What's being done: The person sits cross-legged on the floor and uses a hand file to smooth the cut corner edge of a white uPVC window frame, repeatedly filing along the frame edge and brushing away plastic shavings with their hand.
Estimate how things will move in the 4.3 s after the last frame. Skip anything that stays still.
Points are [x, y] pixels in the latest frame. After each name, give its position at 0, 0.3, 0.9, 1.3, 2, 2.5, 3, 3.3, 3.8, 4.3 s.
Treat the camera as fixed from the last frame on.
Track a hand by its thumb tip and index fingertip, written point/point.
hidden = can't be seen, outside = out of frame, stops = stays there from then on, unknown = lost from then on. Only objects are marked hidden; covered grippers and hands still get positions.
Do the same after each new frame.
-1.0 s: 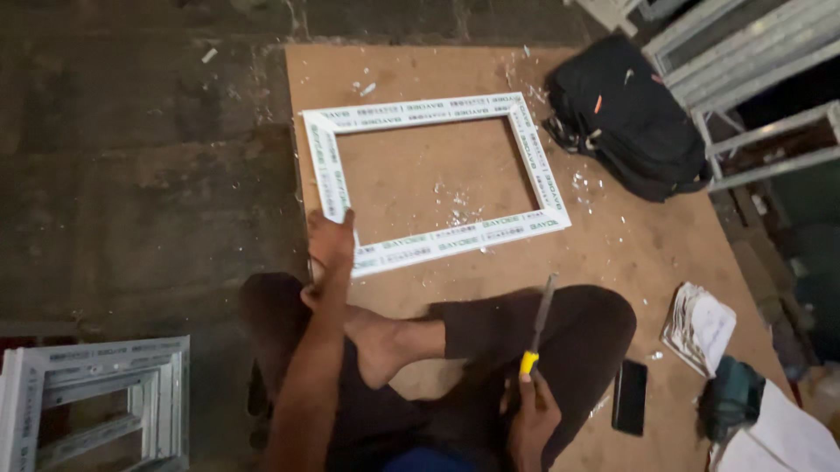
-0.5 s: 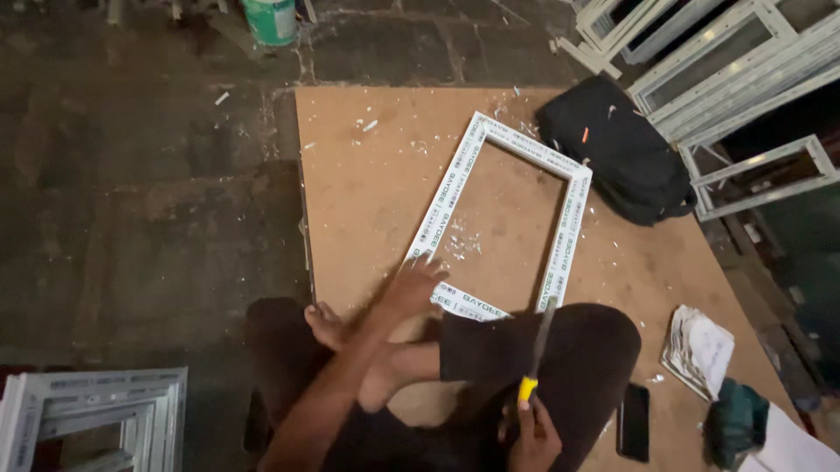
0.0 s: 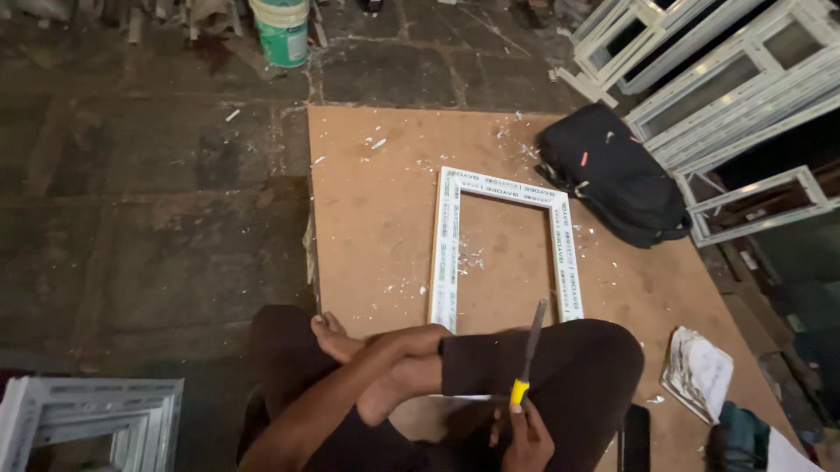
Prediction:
white uPVC window frame: [505, 282] [504, 294] [504, 300] [516, 277] [506, 305] [500, 316] stops
yellow-handled hand file: [526, 366] [515, 364] [510, 361] [519, 365] [488, 343] [462, 296] [451, 300] [454, 298] [450, 293] [408, 292]
left hand: [452, 351]/[460, 348] [446, 337]/[460, 299] [440, 353]/[470, 339] [472, 321]/[484, 315] [450, 352]/[456, 321] [453, 328]/[453, 308] [442, 308]/[442, 280] [441, 306]/[444, 279] [443, 309]/[440, 278] [439, 301]/[421, 268]
right hand: [517, 404]/[511, 394] [510, 400]/[506, 391] [505, 399]/[505, 389] [512, 404]/[511, 396] [504, 377]/[496, 375] [492, 311]/[487, 304] [480, 310]/[477, 299] [483, 307]/[480, 295] [474, 301]/[467, 289] [439, 300]/[435, 287]

